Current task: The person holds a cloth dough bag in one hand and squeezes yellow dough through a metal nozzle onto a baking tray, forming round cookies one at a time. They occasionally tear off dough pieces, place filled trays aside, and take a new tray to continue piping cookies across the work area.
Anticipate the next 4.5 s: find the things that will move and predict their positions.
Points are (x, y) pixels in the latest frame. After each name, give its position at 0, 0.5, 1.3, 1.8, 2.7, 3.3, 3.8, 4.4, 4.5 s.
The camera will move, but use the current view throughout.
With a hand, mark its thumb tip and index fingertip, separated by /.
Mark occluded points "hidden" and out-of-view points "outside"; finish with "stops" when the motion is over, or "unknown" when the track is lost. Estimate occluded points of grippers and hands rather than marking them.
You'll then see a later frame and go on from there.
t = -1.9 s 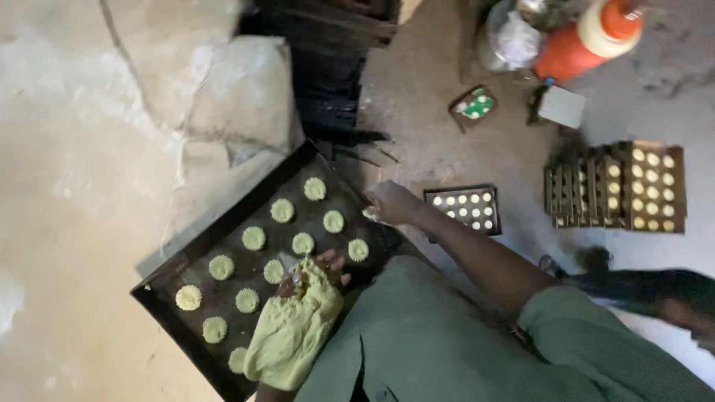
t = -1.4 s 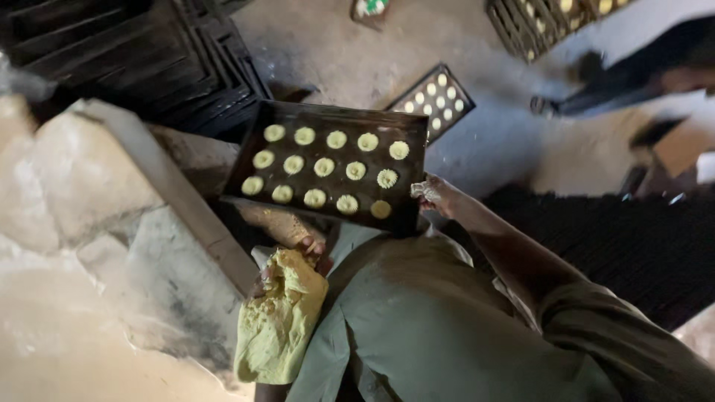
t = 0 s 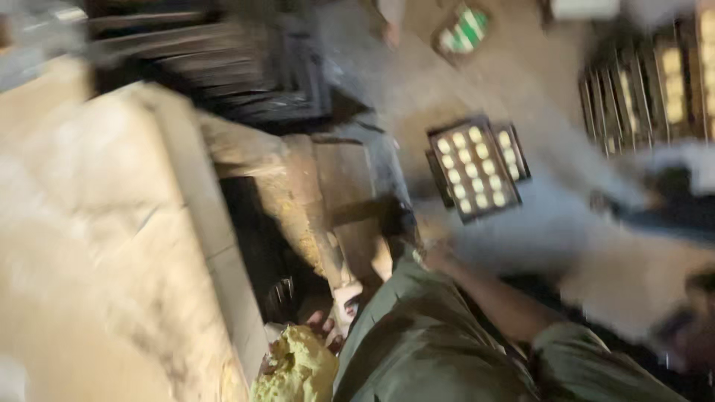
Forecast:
rusty metal baking tray: hidden hidden hidden hidden (202, 295) (155, 367) stops
lump of yellow dough: (296, 369) outside outside outside outside (198, 399) (191, 393) (223, 389) (232, 397)
metal piping nozzle: (274, 333) outside outside outside outside (170, 400) (176, 400) (200, 400) (207, 400)
left hand: (282, 331)/(313, 317) outside outside outside outside/(193, 389) (163, 400)/(161, 386) (165, 399)/(159, 387) (197, 398)/(189, 385) outside/(196, 391)
right hand: (410, 250)/(417, 245) outside unknown

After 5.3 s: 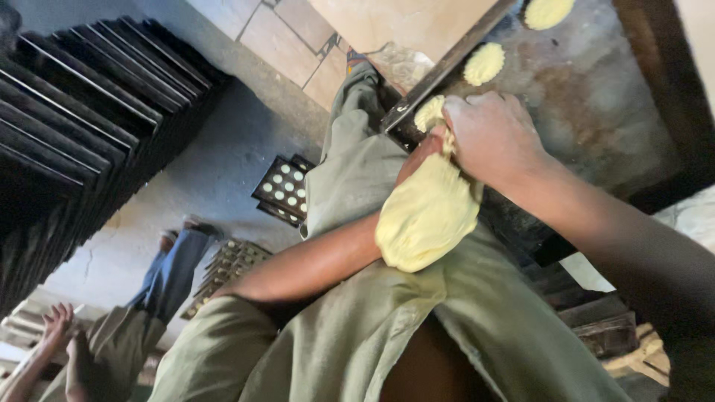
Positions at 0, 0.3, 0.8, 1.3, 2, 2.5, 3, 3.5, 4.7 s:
lump of yellow dough: (428, 213) (470, 219) (489, 182) (536, 173) (473, 221) (460, 219) (452, 225) (499, 227) (514, 213)
metal piping nozzle: (501, 111) (510, 111) (544, 111) (569, 88) (502, 140) (466, 144) (484, 146) (562, 169) (543, 140)
left hand: (442, 128)/(466, 134) (516, 127)/(540, 140) (551, 141)/(556, 129) (562, 115)/(579, 117) (504, 148)/(523, 155) (476, 157)/(499, 159) (486, 167)/(507, 176) (553, 170)/(570, 204) (548, 153)/(565, 175)
right hand: (457, 131)/(467, 122) (520, 202)/(527, 146) (551, 155)/(561, 122) (572, 93)/(590, 95) (527, 160)/(526, 143) (499, 162)/(501, 155) (511, 220)/(526, 170) (592, 220)/(606, 190) (567, 165)/(562, 153)

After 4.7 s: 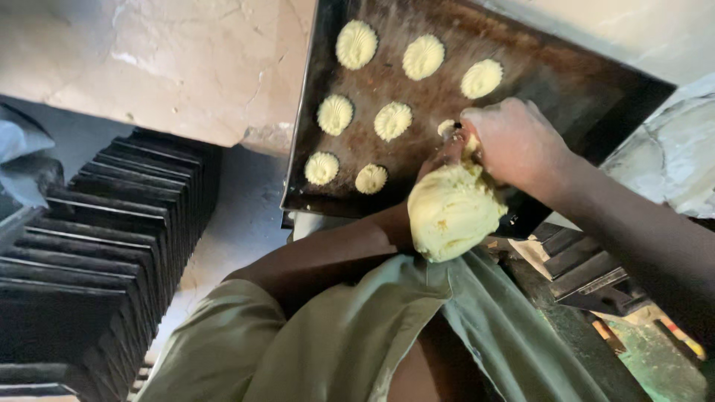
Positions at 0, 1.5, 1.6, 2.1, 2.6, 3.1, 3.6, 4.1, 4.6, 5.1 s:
lump of yellow dough: (452, 210) (439, 238) (446, 238) (468, 251) (630, 254) (418, 216) (411, 207) (409, 224) (394, 201) (344, 198)
metal piping nozzle: (456, 131) (451, 156) (460, 159) (476, 161) (495, 163) (522, 165) (499, 152) (509, 203) (463, 134) (385, 131)
round yellow dough cookie: (447, 130) (432, 121) stops
left hand: (463, 143)/(492, 155) (452, 169)/(472, 162) (464, 172)/(481, 164) (538, 201)/(551, 194) outside (508, 168)/(516, 187) (492, 167)/(493, 189) (505, 210)/(492, 233) (462, 147)/(462, 179) (389, 149)/(409, 154)
right hand: (491, 144)/(483, 133) (482, 268)/(485, 201) (482, 271)/(501, 224) (533, 281)/(582, 236) outside (585, 196)/(572, 147) (498, 239)/(518, 179) (486, 236)/(558, 160) (502, 132)/(501, 94) (481, 36)/(497, 32)

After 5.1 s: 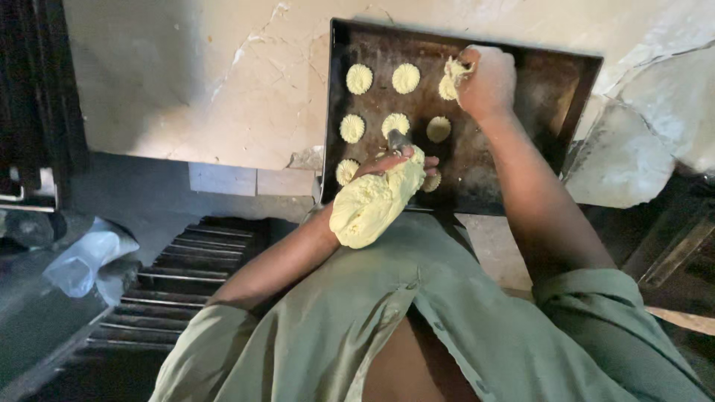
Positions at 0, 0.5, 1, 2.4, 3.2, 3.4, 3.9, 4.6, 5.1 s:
rusty metal baking tray: (452, 123) (452, 123) (425, 118) (421, 129) stops
lump of yellow dough: (377, 201) (458, 233) (443, 204) (484, 205) (470, 242) (473, 243) (489, 226) (519, 181) (508, 206)
metal piping nozzle: (398, 141) (490, 176) (463, 142) (473, 142) (454, 187) (463, 177) (486, 153) (518, 118) (513, 147)
left hand: (403, 151)/(421, 156) (488, 177)/(516, 193) (476, 152)/(486, 165) (487, 153)/(501, 153) (469, 189)/(484, 186) (467, 190)/(481, 185) (523, 178)/(527, 172) (529, 122)/(541, 131) (516, 164)/(527, 167)
right hand: (453, 66)/(464, 61) (539, 154)/(561, 126) (533, 142)/(545, 116) (489, 151)/(489, 142) (473, 184)/(478, 176) (462, 184)/(471, 179) (520, 210)/(503, 175) (535, 134)/(549, 123) (543, 163)/(535, 158)

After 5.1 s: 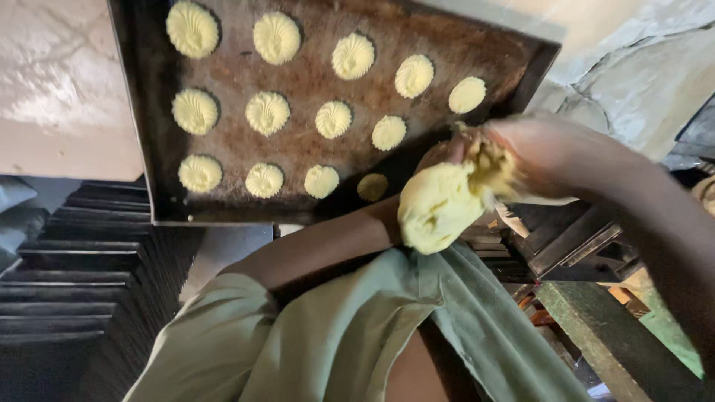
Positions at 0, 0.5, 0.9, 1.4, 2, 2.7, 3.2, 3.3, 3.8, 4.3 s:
lump of yellow dough: (444, 204) (435, 236) (434, 245) (425, 257) (414, 260) (307, 210) (262, 216) (255, 218) (323, 222) (358, 222)
metal piping nozzle: (459, 131) (448, 164) (438, 179) hidden hidden (344, 115) (285, 141) (280, 143) (356, 156) (374, 138)
round yellow dough cookie: (333, 118) (333, 118) (333, 118) (333, 118) (333, 118) (333, 118) (333, 115) (347, 115) hidden hidden
left hand: (460, 153)/(471, 158) (454, 164)/(468, 179) (446, 189)/(465, 192) (439, 191)/(457, 187) (460, 218)/(475, 203) (365, 181)/(372, 148) (297, 175)/(312, 168) (280, 159)/(302, 166) (370, 162)/(379, 181) (378, 179)/(393, 185)
right hand: (486, 170)/(479, 160) (467, 181)/(470, 169) (465, 215)/(442, 208) (451, 205)/(450, 191) (452, 280)/(489, 245) (371, 196)/(372, 169) (343, 117)/(350, 94) (362, 114)/(361, 92) (373, 185)/(369, 172) (367, 159)/(373, 141)

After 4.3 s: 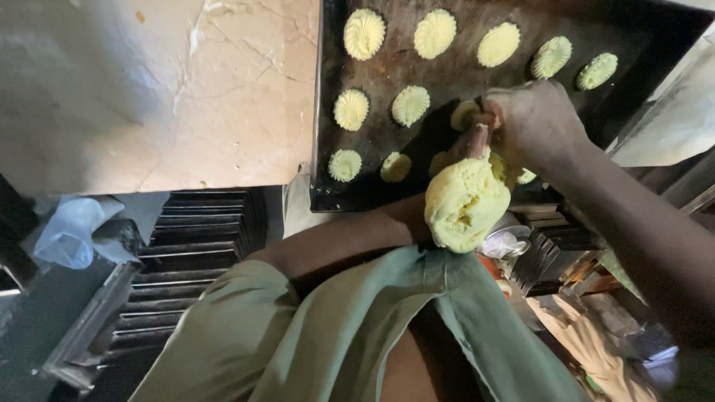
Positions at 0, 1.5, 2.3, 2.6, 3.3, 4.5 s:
lump of yellow dough: (466, 202) (470, 210) (496, 230) (520, 189) (569, 198) (437, 205)
metal piping nozzle: (478, 118) (586, 137) (580, 135) (607, 78) (637, 107) (524, 164)
left hand: (487, 159)/(498, 163) (557, 190)/(586, 161) (597, 163)/(586, 135) (623, 132)/(627, 96) (654, 124)/(649, 104) (511, 152)/(541, 213)
right hand: (482, 140)/(491, 123) (557, 232)/(662, 117) (695, 170)/outside (697, 155)/outside (714, 58)/(655, 36) (534, 194)/(618, 133)

